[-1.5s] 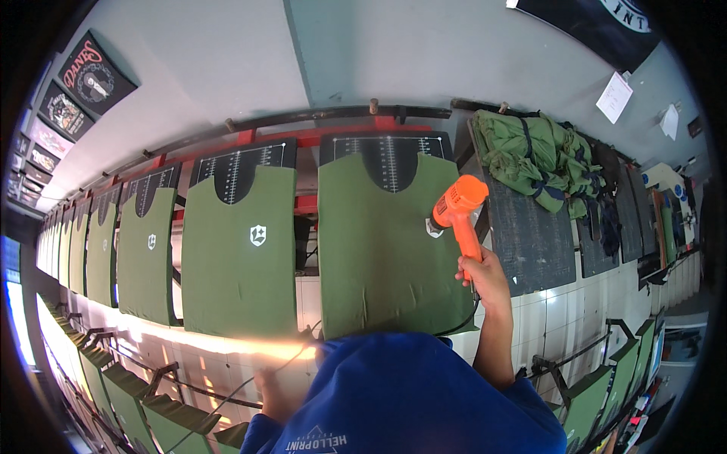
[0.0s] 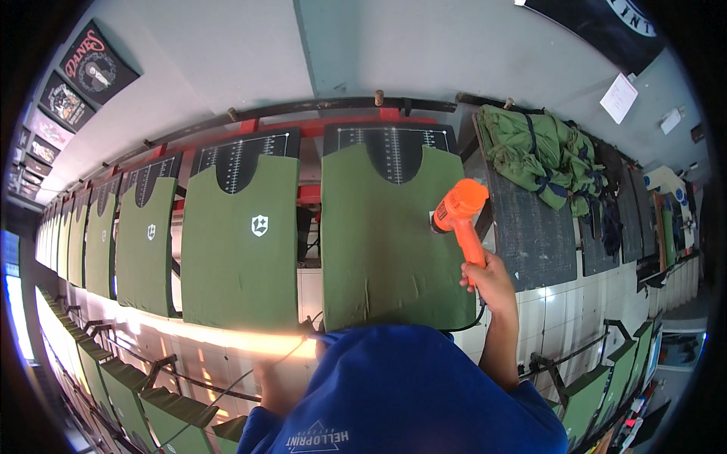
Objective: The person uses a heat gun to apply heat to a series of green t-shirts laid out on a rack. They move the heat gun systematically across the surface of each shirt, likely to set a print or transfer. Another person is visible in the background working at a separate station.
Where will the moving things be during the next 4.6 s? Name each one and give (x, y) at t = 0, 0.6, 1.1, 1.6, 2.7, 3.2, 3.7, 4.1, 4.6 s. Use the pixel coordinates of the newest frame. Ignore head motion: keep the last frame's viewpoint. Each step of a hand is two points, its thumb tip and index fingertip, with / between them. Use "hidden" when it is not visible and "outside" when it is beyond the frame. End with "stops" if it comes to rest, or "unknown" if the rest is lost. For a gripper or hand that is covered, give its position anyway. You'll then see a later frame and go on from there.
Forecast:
orange heat gun: (460, 212) (454, 201) (463, 195) (479, 234) (526, 435) outside outside outside hidden
black heat gun power cord: (259, 368) (263, 368) hidden hidden hidden hidden (621, 418) outside hidden
left hand: (253, 360)/(258, 359) (258, 362)/(261, 360) (244, 316)/(249, 317) (232, 253)/(241, 255) unknown
right hand: (463, 266)/(462, 254) (458, 255)/(456, 242) (452, 244)/(451, 236) (465, 270)/(455, 254) (494, 451)/(502, 427) outside outside outside unknown

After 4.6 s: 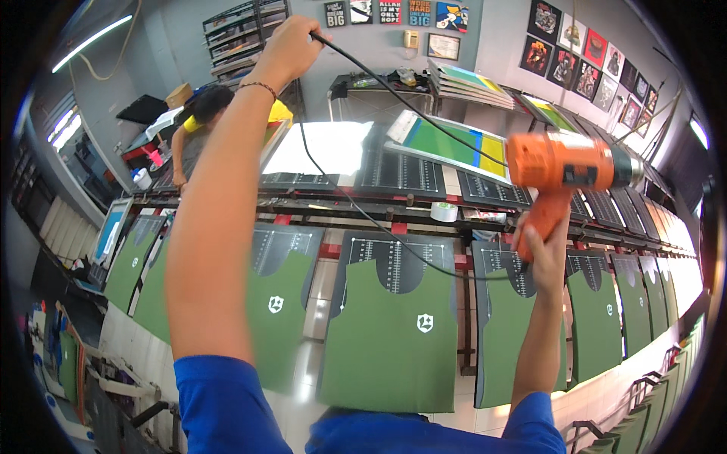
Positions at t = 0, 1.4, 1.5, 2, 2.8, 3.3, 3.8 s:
orange heat gun: (561, 173) (397, 160) (397, 159) (394, 160) (393, 167) stops
black heat gun power cord: (324, 43) (347, 158) (348, 157) (349, 157) (358, 163) (358, 163) hidden
left hand: (326, 39)/(313, 35) (373, 185)/(372, 182) (374, 185)/(375, 181) (374, 183)/(374, 181) (282, 308)/(284, 310) (279, 381)/(281, 383) (239, 422)/(241, 419)
right hand: (529, 225)/(548, 194) (411, 183)/(418, 174) (411, 183)/(418, 173) (407, 187)/(414, 177) (432, 279)/(440, 266) (337, 360)/(337, 348) (259, 398)/(261, 388)

